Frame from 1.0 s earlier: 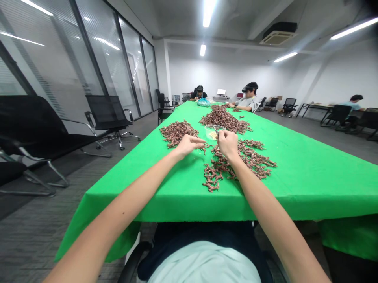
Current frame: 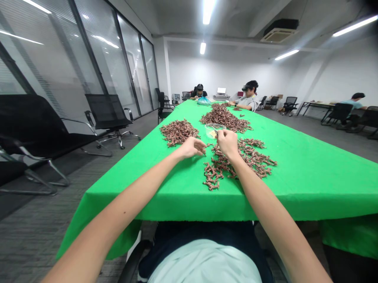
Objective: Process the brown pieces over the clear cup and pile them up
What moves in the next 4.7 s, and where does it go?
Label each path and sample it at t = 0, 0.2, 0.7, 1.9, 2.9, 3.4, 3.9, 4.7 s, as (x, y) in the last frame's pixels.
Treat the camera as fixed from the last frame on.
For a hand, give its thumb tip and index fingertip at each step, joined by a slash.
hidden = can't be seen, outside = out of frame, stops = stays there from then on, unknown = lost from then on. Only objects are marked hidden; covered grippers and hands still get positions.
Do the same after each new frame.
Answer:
small brown piece: (207, 155) (207, 155) (205, 151) (209, 143) (214, 158) (212, 163) (209, 155) (203, 137)
left hand: (203, 156)/(207, 149) (205, 156)/(207, 147) (207, 151)/(205, 146) (213, 141)/(209, 138) (215, 159)/(215, 157) (212, 164)/(212, 162) (213, 153)/(210, 151) (205, 133)/(205, 135)

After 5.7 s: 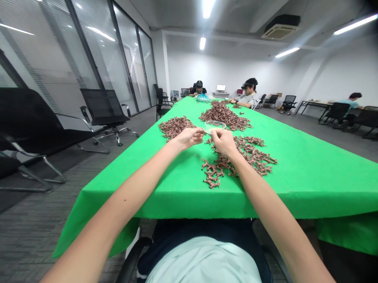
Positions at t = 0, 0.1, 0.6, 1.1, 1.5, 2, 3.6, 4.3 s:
small metal snips: (209, 133) (209, 133) (214, 131) (215, 129) (215, 129) (216, 130) stops
small brown piece: (203, 133) (204, 133) (205, 127) (207, 126) (213, 133) (211, 138) (210, 142) (213, 141)
left hand: (204, 131)/(202, 132) (204, 131)/(202, 132) (204, 127)/(203, 126) (206, 129)/(205, 124) (211, 137)/(211, 132) (214, 140)/(210, 139) (211, 141)/(210, 141) (216, 146)/(214, 142)
right hand: (212, 131)/(214, 143) (212, 131)/(215, 143) (217, 127)/(215, 138) (219, 126)/(215, 137) (218, 125)/(215, 138) (218, 126)/(214, 137) (219, 127)/(215, 136) (220, 125)/(215, 134)

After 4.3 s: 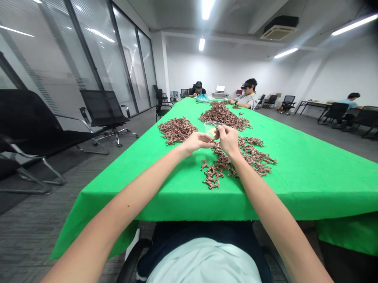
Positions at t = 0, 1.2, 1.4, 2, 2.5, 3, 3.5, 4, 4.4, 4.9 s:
small metal snips: (217, 128) (215, 128) (216, 127) (216, 128) (215, 130) (214, 127) (214, 128) (214, 129) (214, 129) (212, 135)
small brown piece: (213, 141) (210, 126) (211, 126) (211, 128) (212, 128) (208, 125) (208, 125) (208, 126) (208, 126) (206, 130)
left hand: (215, 147)/(213, 142) (214, 132)/(213, 126) (214, 132)/(212, 126) (213, 134)/(214, 129) (215, 136)/(214, 128) (214, 131)/(211, 124) (214, 133)/(212, 125) (214, 133)/(211, 125) (213, 134)/(209, 126) (208, 135)/(208, 128)
right hand: (219, 126)/(215, 135) (220, 127)/(219, 137) (222, 126)/(221, 135) (223, 127)/(223, 136) (221, 127)/(221, 137) (220, 125)/(217, 137) (219, 126)/(216, 137) (217, 125)/(214, 140) (218, 126)/(214, 140) (215, 132)/(213, 145)

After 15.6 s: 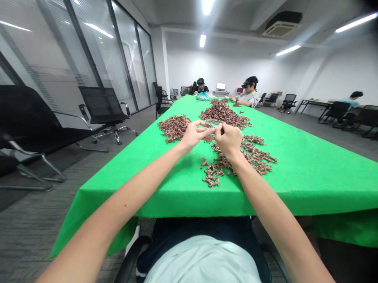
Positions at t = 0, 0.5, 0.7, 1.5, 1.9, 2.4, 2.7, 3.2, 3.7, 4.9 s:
small brown piece: (212, 128) (212, 130) (212, 129) (212, 129) (214, 129) (182, 125) (174, 130) hidden hidden hidden
small brown piece: (204, 164) (204, 164) (204, 164) (204, 164) (204, 164) (204, 164) (204, 164) (204, 164) (204, 158) (209, 134)
left hand: (216, 130)/(208, 128) (215, 130)/(209, 130) (215, 131)/(209, 130) (214, 134)/(211, 128) (214, 136)/(213, 130) (185, 126)/(182, 125) (176, 129)/(174, 128) (204, 153)/(202, 150) (203, 157)/(205, 154) (212, 135)/(210, 133)

